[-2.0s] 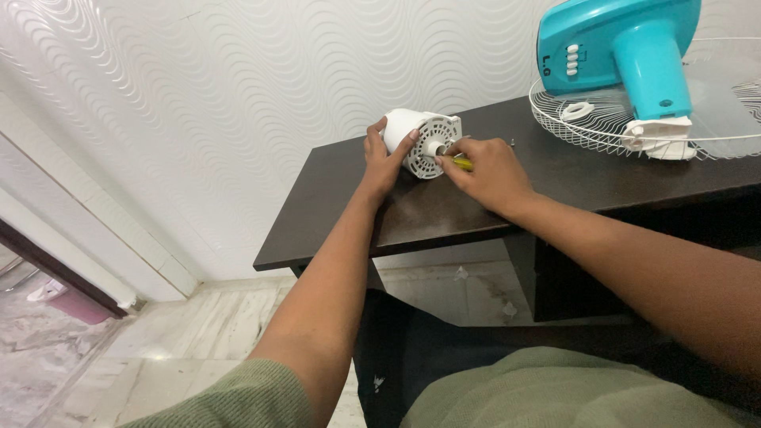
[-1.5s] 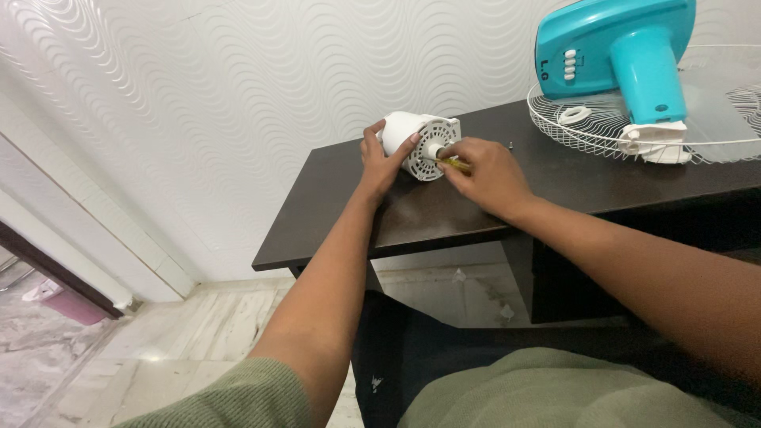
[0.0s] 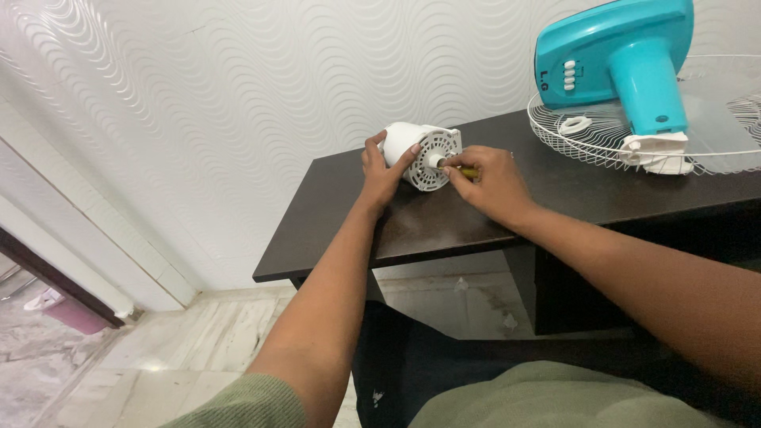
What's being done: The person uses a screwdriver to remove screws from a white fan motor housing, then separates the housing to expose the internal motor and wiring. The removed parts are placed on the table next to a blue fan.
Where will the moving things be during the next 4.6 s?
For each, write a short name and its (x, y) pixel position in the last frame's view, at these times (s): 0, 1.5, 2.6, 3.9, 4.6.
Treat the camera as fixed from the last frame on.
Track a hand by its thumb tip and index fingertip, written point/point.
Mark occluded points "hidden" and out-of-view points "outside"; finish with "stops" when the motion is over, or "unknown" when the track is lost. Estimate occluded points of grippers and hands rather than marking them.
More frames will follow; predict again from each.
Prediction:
yellow-handled screwdriver: (463, 170) (465, 167) (446, 156) (440, 173) (439, 179)
left hand: (417, 149)/(380, 135) (416, 151)/(379, 137) (400, 141)/(382, 136) stops
right hand: (447, 171)/(446, 165) (451, 169)/(447, 165) (433, 177)/(440, 159) stops

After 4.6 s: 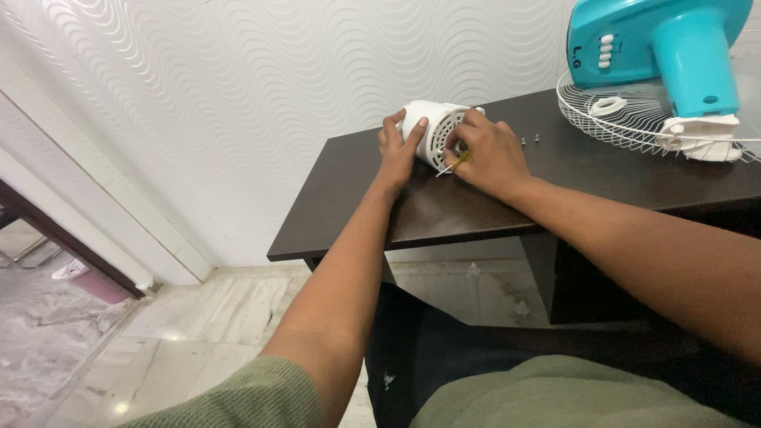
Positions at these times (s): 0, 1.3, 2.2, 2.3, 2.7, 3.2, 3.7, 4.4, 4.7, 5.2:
yellow-handled screwdriver: (458, 160) (453, 157) (454, 160) (461, 157) (563, 93) (542, 122) (538, 143) (485, 130) (483, 136) (479, 142)
left hand: (423, 122)/(400, 112) (425, 125)/(401, 113) (428, 126)/(403, 110) (428, 125)/(402, 110) (424, 127)/(400, 113) (427, 127)/(401, 111) (427, 127)/(402, 111) (433, 146)/(428, 106) (436, 135)/(416, 119) (431, 118)/(423, 116)
right hand: (448, 153)/(455, 147) (447, 157)/(455, 147) (450, 151)/(460, 140) (454, 152)/(468, 139) (538, 101)/(535, 79) (542, 134)/(535, 128) (549, 144)/(535, 144) (462, 135)/(464, 113) (459, 140)/(458, 117) (459, 124)/(455, 115)

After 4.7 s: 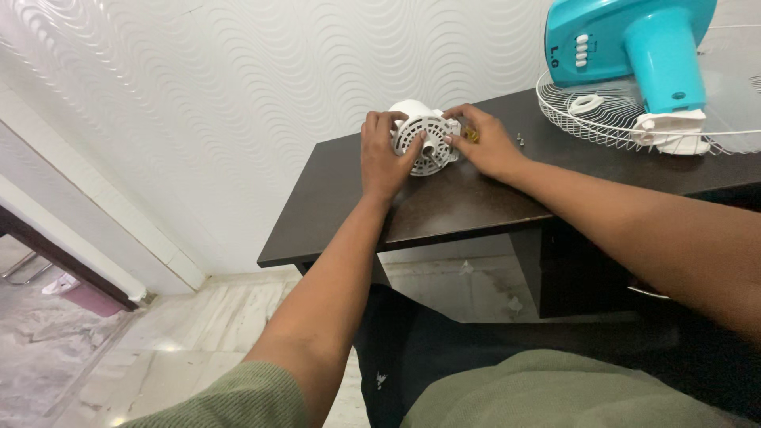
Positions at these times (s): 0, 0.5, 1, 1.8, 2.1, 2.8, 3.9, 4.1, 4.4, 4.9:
white fan motor housing: (416, 124) (419, 124) (409, 137) (401, 138) (396, 150) (413, 156) (407, 134) stops
round white vented motor cover: (427, 145) (431, 150) (420, 155) (413, 154) (411, 163) (427, 164) (427, 148) (425, 150) (421, 156) (423, 169)
yellow-handled screwdriver: (470, 136) (465, 141) (422, 142) (409, 149) (396, 165) (388, 152) (470, 138) stops
left hand: (423, 135)/(404, 121) (417, 119)/(409, 117) (425, 105)/(425, 114) (419, 102)/(423, 109) (421, 121)/(421, 114) (419, 121)/(415, 111) (415, 102)/(414, 113) stops
right hand: (446, 140)/(445, 118) (445, 124)/(441, 116) (409, 146)/(406, 123) (399, 144)/(400, 125) (379, 155)/(388, 139) (377, 138)/(395, 139) (443, 142)/(447, 116) (444, 142)/(449, 121) (440, 148)/(449, 139) (442, 148)/(440, 147)

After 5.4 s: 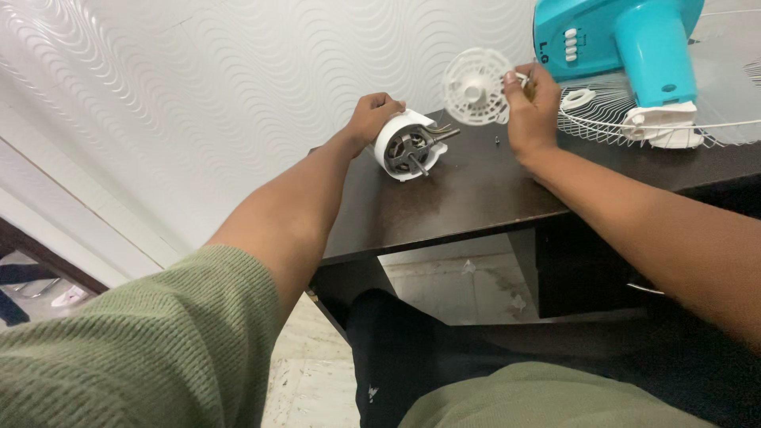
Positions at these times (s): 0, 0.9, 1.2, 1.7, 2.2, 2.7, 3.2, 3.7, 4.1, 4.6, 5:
white fan motor housing: (404, 143) (382, 151) (384, 148) (364, 149) stops
round white vented motor cover: (478, 87) (447, 142) (450, 142) (451, 139) (457, 138) (471, 138) stops
yellow-handled screwdriver: (529, 89) (461, 158) (459, 165) (462, 154) (517, 89) (501, 124) (500, 127) (500, 106) (482, 122) (498, 89) (516, 85)
left hand: (402, 106)/(397, 117) (368, 113)/(360, 121) (382, 117)/(383, 102) (362, 122)/(373, 123) (381, 107)/(383, 107) (466, 140)/(467, 121) (471, 157)/(462, 135) (456, 155)/(460, 154) (460, 162)/(463, 151) (462, 159)/(464, 144) (478, 156)/(468, 143)
right hand: (507, 68)/(507, 73) (453, 172)/(455, 157) (451, 174)/(450, 158) (450, 159)/(451, 151) (517, 110)/(513, 99) (506, 149)/(513, 133) (515, 144)/(513, 134) (505, 125)/(504, 121) (486, 144)/(482, 138) (491, 114)/(486, 108) (504, 107)/(500, 102)

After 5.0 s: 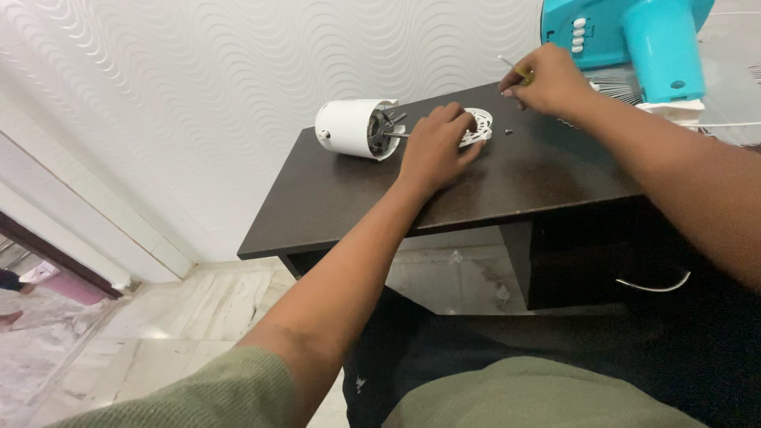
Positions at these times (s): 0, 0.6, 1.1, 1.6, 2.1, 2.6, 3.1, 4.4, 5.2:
round white vented motor cover: (472, 125) (442, 127) (442, 127) (442, 127) (453, 117) (494, 123) stops
yellow-handled screwdriver: (521, 73) (550, 97) (547, 100) (544, 103) (544, 104) (540, 108) (526, 118) (524, 129) (513, 133)
left hand: (480, 146)/(470, 132) (503, 128)/(502, 120) (484, 146)/(493, 122) (465, 146)/(481, 141) (483, 144)/(491, 141) (521, 167)/(526, 160) (510, 172)/(510, 158) (494, 135)/(490, 123) (475, 121)/(482, 107)
right hand: (507, 95)/(503, 90) (530, 101)/(526, 92) (527, 104)/(525, 97) (523, 107)/(521, 103) (522, 106)/(529, 107) (521, 119)/(521, 111) (516, 131)/(514, 125) (513, 140)/(506, 135) (499, 149)/(505, 130)

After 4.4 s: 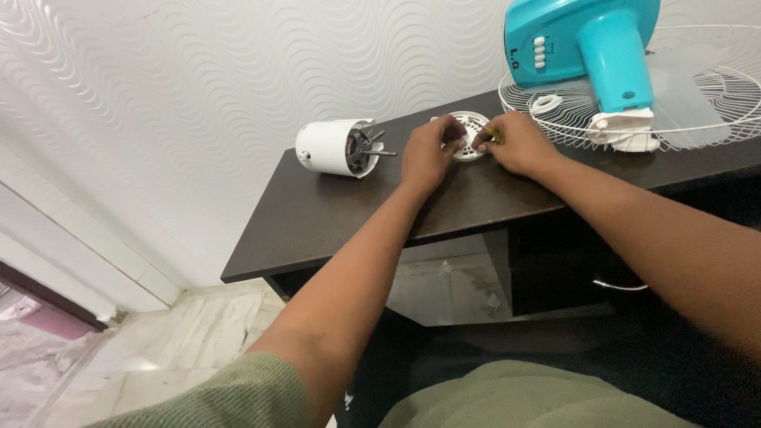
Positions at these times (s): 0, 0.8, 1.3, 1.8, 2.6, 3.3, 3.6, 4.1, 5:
white fan motor housing: (335, 147) (335, 147) (335, 147) (335, 147) (354, 155) (364, 154) stops
yellow-handled screwdriver: (493, 137) (483, 141) (476, 149) (479, 147) (408, 149) (420, 141) stops
left hand: (465, 144)/(460, 133) (446, 132)/(451, 119) (427, 122)/(422, 110) (299, 131)/(283, 120) (353, 180)/(312, 140) (355, 176)/(318, 144) (356, 178)/(319, 144) (358, 179)/(329, 142) (355, 168)/(330, 142)
right hand: (484, 148)/(478, 143) (471, 157)/(476, 138) (475, 156)/(475, 148) (466, 152)/(468, 142) (383, 158)/(388, 148) (398, 146)/(404, 144) (396, 154)/(399, 150) (393, 150)/(398, 150) (392, 148)/(402, 146)

